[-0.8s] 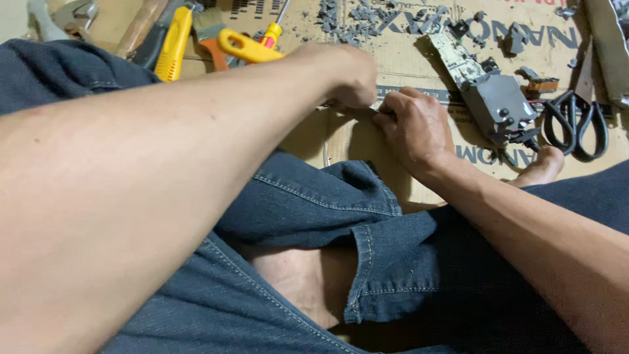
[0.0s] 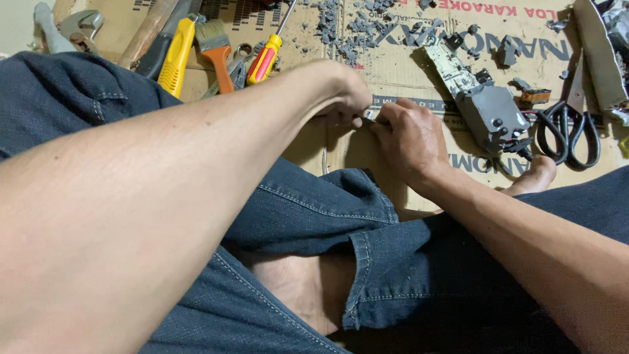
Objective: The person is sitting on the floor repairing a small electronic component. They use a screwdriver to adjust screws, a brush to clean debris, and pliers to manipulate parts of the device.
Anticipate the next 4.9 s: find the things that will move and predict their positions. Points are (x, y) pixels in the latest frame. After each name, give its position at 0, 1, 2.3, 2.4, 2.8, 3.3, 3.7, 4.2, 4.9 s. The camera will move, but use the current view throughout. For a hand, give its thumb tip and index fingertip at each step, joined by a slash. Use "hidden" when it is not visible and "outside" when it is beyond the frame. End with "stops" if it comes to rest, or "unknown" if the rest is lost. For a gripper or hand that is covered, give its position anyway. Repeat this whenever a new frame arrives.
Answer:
small gray metal bracket: (371, 115) (370, 114) (364, 117) (365, 117) (366, 115) (365, 118) (383, 112) (392, 96) (392, 98)
left hand: (358, 118)/(352, 133) (360, 97)/(365, 112) (343, 126)/(341, 121) (343, 124)/(340, 128) (341, 127)/(340, 132) (339, 119)/(342, 127) (349, 121)/(351, 126) (365, 98)/(362, 102) (359, 98)/(359, 106)
right hand: (375, 126)/(386, 129) (374, 125)/(386, 129) (377, 133)/(387, 132) (374, 135)/(386, 129) (375, 134)/(387, 128) (373, 136)/(383, 128) (383, 123)/(380, 131) (394, 103)/(402, 113) (401, 105)/(410, 112)

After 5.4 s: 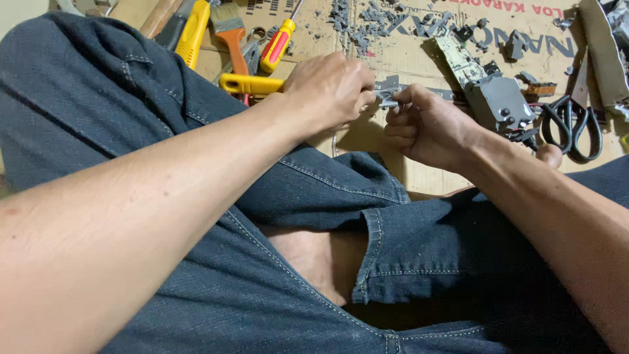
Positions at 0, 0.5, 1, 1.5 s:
yellow-handled tool: (274, 87) (282, 92) (279, 96) (325, 97)
small gray metal bracket: (388, 94) (389, 93) (391, 98) (349, 25)
left hand: (372, 97)/(356, 102) (346, 93)/(357, 87) (332, 99)/(342, 104) (339, 40)/(346, 56)
right hand: (394, 101)/(410, 106) (394, 102)/(399, 111) (394, 109)/(398, 132) (399, 119)/(383, 101)

